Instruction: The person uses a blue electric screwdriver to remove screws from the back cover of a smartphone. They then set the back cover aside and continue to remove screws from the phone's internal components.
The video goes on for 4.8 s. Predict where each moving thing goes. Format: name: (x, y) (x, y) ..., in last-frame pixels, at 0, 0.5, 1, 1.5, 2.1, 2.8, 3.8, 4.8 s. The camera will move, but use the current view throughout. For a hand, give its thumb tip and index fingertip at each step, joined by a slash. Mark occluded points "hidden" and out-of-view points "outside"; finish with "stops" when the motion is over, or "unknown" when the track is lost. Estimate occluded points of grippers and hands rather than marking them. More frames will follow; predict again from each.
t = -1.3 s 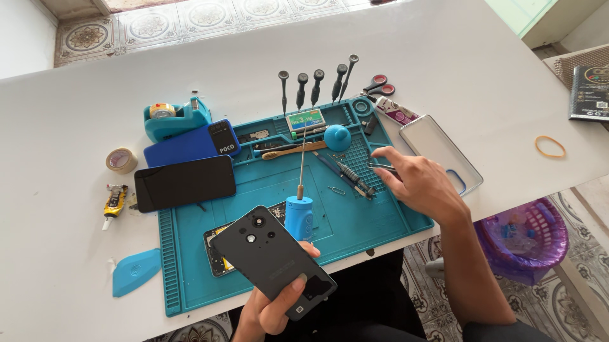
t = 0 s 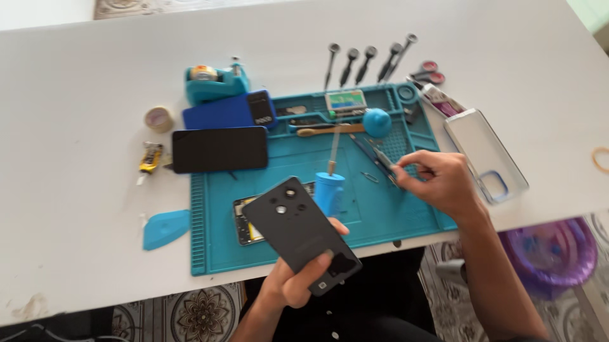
phone back cover, light blue outside and dark inside: (302, 236) (278, 227) (281, 225) (282, 223) (292, 222) (250, 255) (152, 197) (161, 202)
blue electric screwdriver: (328, 195) (302, 189) (304, 186) (305, 185) (315, 184) (412, 184) (366, 178) (372, 178)
small thin metal tool: (396, 170) (362, 204) (346, 190) (394, 160) hidden hidden hidden hidden
left hand: (323, 255)/(339, 240) (301, 246)/(314, 220) (303, 241)/(317, 218) (303, 241)/(317, 217) (313, 241)/(328, 216) (267, 282)/(281, 238) (187, 202)/(120, 200) (124, 221)/(169, 181)
right hand: (395, 169)/(400, 163) (356, 207)/(355, 202) (345, 192)/(342, 187) (393, 162)/(395, 158) (395, 163)/(401, 140) (396, 171)/(402, 163) (352, 184)/(363, 164) (358, 181)/(368, 164)

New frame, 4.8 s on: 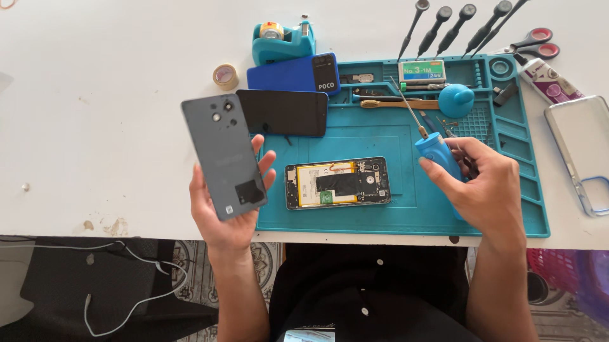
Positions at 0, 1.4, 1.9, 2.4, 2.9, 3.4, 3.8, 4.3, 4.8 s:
phone back cover, light blue outside and dark inside: (224, 156) (346, 182) (348, 182) (348, 181) (347, 182) (189, 154) (198, 160) (208, 161) (208, 161)
blue electric screwdriver: (442, 161) (432, 160) (430, 161) (432, 159) (434, 158) (454, 167) (421, 198) (551, 175) (536, 176)
opened smartphone with exposed internals: (337, 182) (337, 182) (337, 182) (337, 182) (337, 182) (337, 182) (337, 182) (337, 182) (397, 186)
left hand: (192, 169)/(232, 137) (337, 214)/(352, 184) (343, 209)/(352, 184) (341, 210)/(353, 186) (335, 208)/(326, 154) (187, 169)/(155, 161) (205, 175)/(176, 171) (303, 223)/(269, 162) (303, 211)/(277, 169)
right hand: (425, 163)/(439, 144) (424, 162)/(437, 148) (423, 163)/(436, 149) (423, 162)/(435, 148) (426, 161)/(438, 148) (434, 171)/(448, 151) (426, 202)/(449, 173) (544, 165)/(564, 157) (549, 160)/(587, 154)

